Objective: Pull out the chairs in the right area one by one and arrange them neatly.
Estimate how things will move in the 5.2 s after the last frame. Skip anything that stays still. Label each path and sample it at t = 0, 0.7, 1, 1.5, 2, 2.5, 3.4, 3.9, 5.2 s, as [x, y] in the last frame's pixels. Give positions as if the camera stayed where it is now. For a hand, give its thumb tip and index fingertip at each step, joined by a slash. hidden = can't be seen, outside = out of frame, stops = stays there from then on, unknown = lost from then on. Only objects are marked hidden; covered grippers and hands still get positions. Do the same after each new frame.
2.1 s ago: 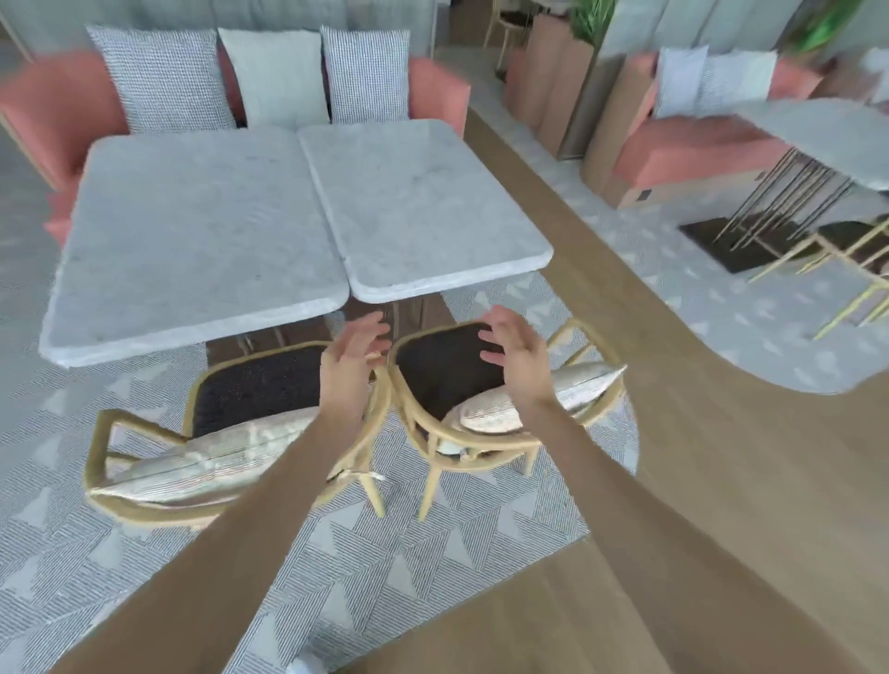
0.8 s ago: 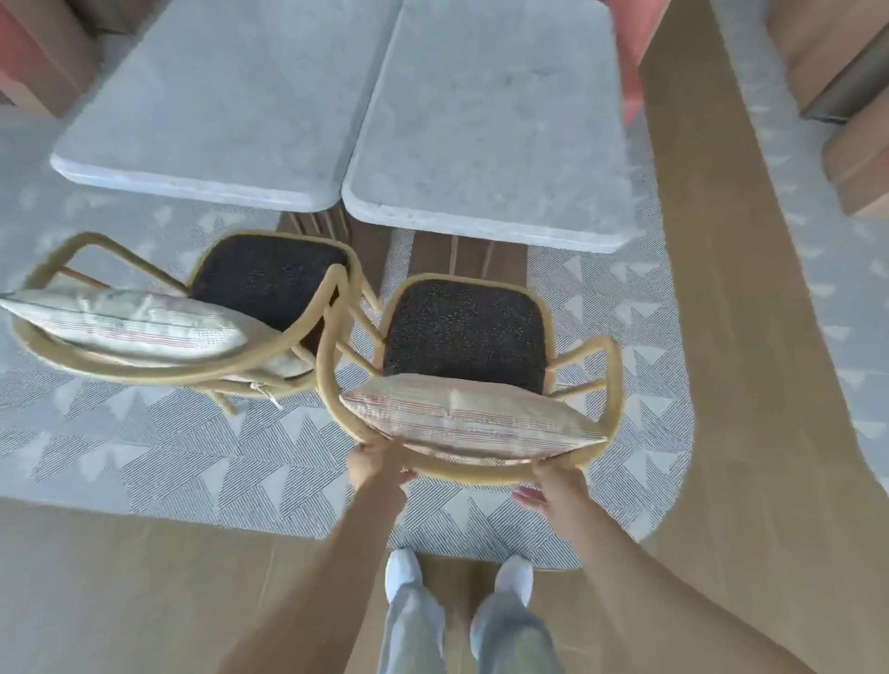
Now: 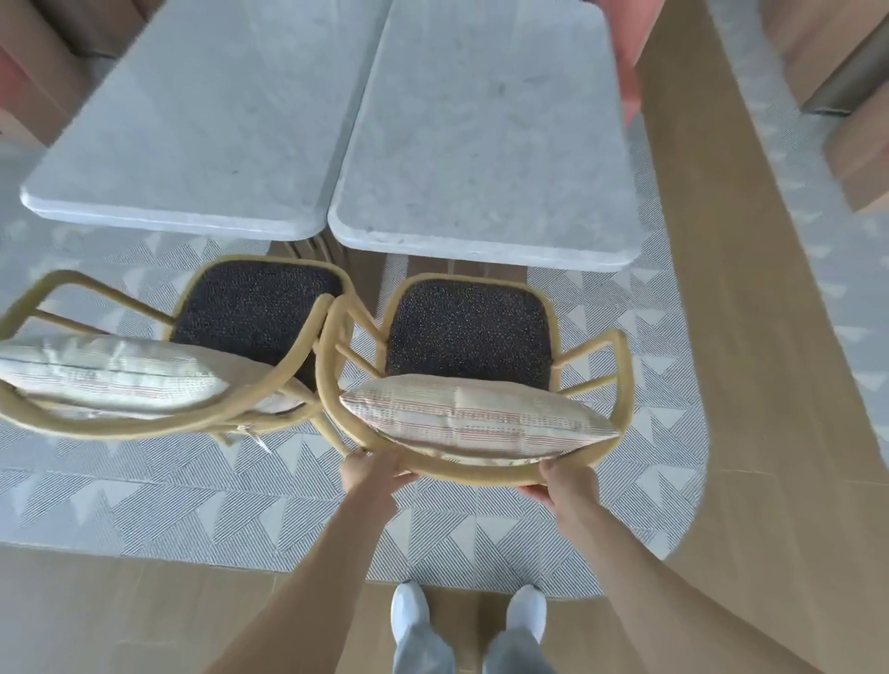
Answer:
left hand: [406, 462]/[394, 456] [416, 292]/[428, 258] [501, 369]/[518, 322] unknown
right hand: [543, 469]/[546, 464] [594, 266]/[569, 270] outside/[779, 383] unknown

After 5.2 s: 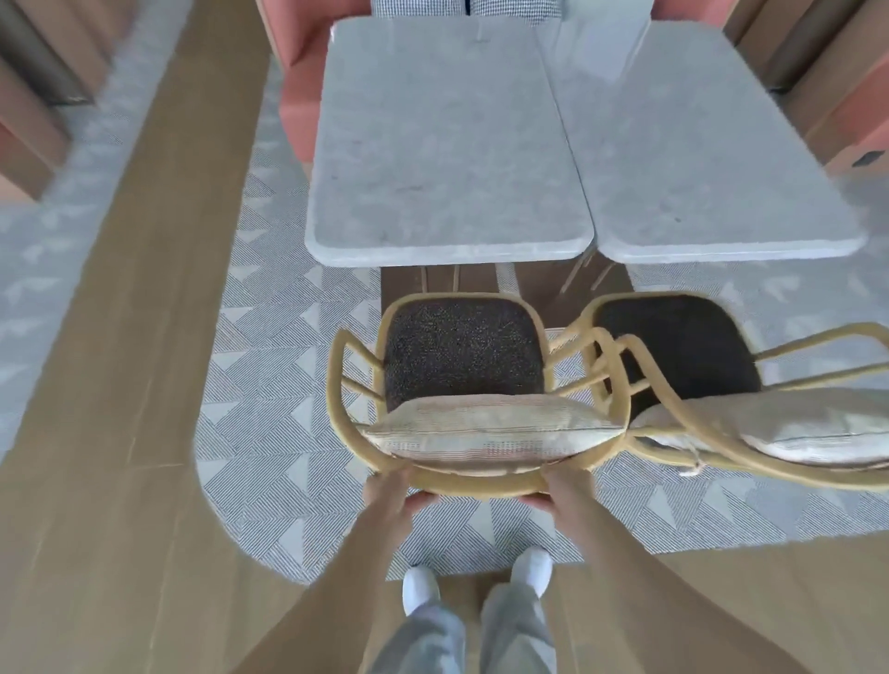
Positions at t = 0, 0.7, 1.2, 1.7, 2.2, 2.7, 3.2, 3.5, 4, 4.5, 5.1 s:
wooden armchair with striped cushion: [472, 396] [466, 376] [467, 360] stops
wooden armchair with striped cushion: [722, 392] [722, 392] [722, 392] [722, 392] [722, 392] [722, 392] [722, 392] [722, 392] [710, 394] [691, 360] [679, 364]
left hand: [420, 472]/[410, 475] [421, 433]/[405, 425] [425, 421]/[415, 416] [501, 323]/[493, 316] outside outside [834, 453]/[800, 453] [847, 483]/[833, 484] [829, 480]/[808, 474] [800, 423]/[786, 420] [782, 417]/[774, 418]
right hand: [541, 476]/[543, 469] [544, 432]/[549, 431] [544, 415]/[550, 416] [654, 375]/[638, 376] outside outside outside outside outside outside outside/[883, 409]

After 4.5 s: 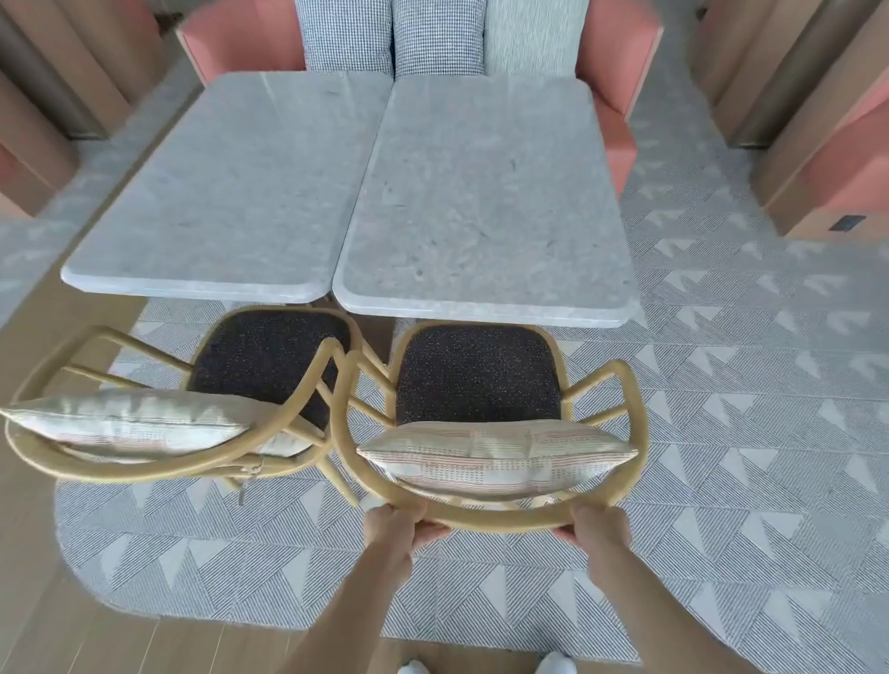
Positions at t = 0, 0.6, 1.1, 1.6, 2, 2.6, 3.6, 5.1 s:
wooden armchair with striped cushion: [486, 424] [478, 427] [482, 422] [479, 418] [478, 416] [502, 391] [502, 391] hidden
left hand: [427, 511]/[423, 506] [406, 501]/[405, 501] [413, 497]/[411, 496] [390, 503]/[392, 499] [374, 493]/[364, 492] [435, 345]/[437, 327] unknown
right hand: [575, 509]/[577, 517] [557, 521]/[558, 510] [565, 508]/[565, 503] [570, 513]/[572, 517] [580, 501]/[598, 513] [625, 380]/[613, 373] unknown

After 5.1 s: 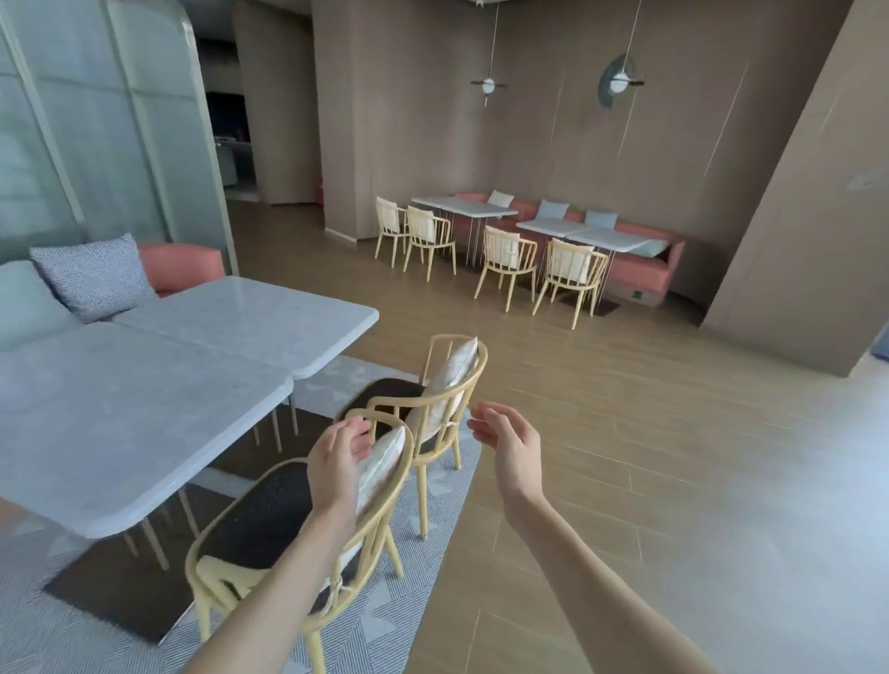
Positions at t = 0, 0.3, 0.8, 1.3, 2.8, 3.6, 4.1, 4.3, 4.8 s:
wooden armchair with striped cushion: [306, 521] [306, 521] [306, 521] [320, 527] [297, 499] stops
left hand: [357, 426]/[368, 422] [353, 374]/[360, 371] [305, 461]/[310, 454] [372, 512]/[370, 524] [342, 479]/[334, 492] [298, 438]/[295, 444] [405, 298]/[408, 293] [437, 292]/[436, 287] [443, 281]/[444, 278]
right hand: [489, 418]/[472, 412] [438, 354]/[428, 355] [383, 383]/[384, 387] [409, 462]/[414, 469] [366, 442]/[370, 442] [375, 402]/[378, 404] [442, 263]/[433, 268] [475, 253]/[462, 260] [474, 265]/[467, 269]

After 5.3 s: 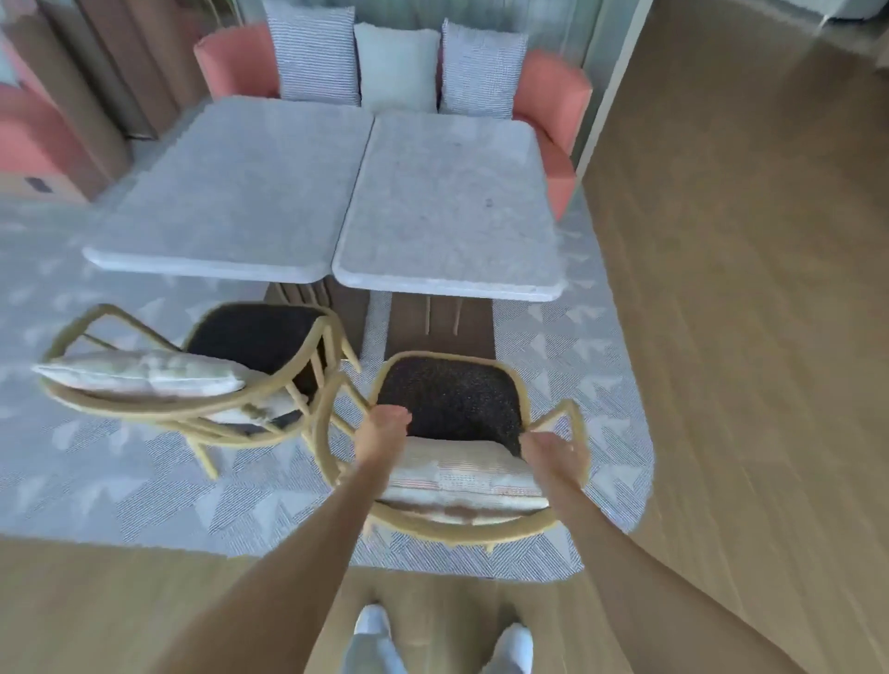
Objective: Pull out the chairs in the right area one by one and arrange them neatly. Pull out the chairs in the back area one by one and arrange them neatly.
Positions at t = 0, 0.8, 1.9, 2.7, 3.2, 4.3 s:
wooden armchair with striped cushion: [451, 445] [449, 453] [437, 373] [637, 374] hidden hidden
left hand: [401, 417]/[412, 421] [385, 511]/[379, 520] [359, 410]/[337, 416] [822, 174]/[839, 176] outside outside
right hand: [530, 441]/[525, 454] [521, 522]/[522, 517] [512, 411]/[513, 421] outside outside unknown

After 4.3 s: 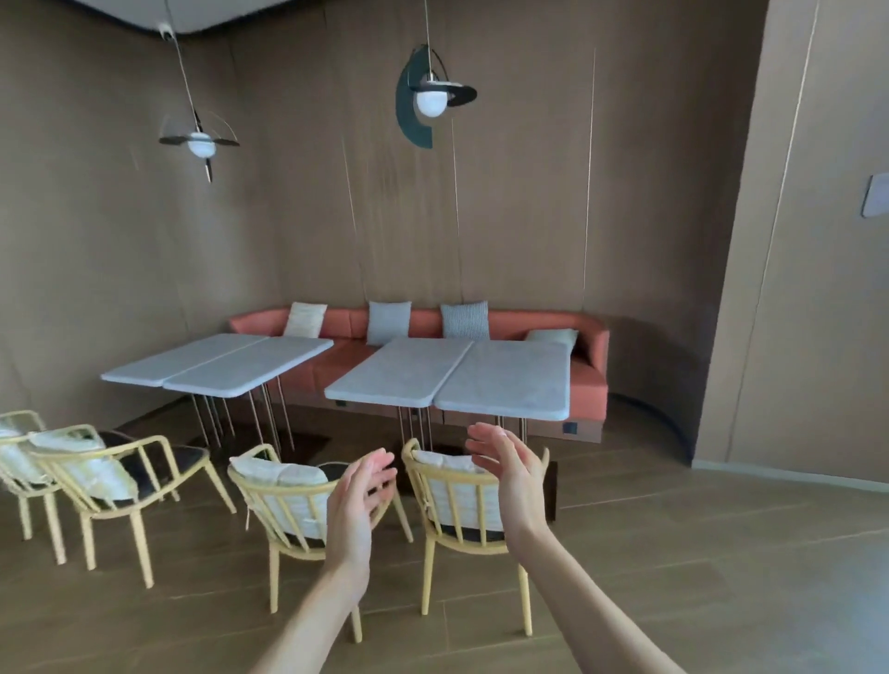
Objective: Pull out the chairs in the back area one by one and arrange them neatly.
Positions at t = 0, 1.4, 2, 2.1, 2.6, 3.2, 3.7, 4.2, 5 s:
wooden armchair with striped cushion: [475, 500] [479, 487] [485, 484] [488, 482] stops
left hand: [369, 460]/[390, 451] [442, 453]/[435, 462] [439, 458]/[435, 462] [442, 457]/[441, 459] [450, 401]/[449, 403] [399, 395]/[405, 391] [288, 422]/[295, 419] [240, 452]/[245, 456] [242, 469]/[242, 488]
right hand: [494, 434]/[470, 430] [497, 475]/[504, 486] [505, 471]/[511, 480] [509, 470]/[513, 478] [502, 412]/[503, 418] [411, 390]/[402, 391] [305, 416]/[299, 419] [275, 455]/[271, 456] [263, 491]/[265, 499]

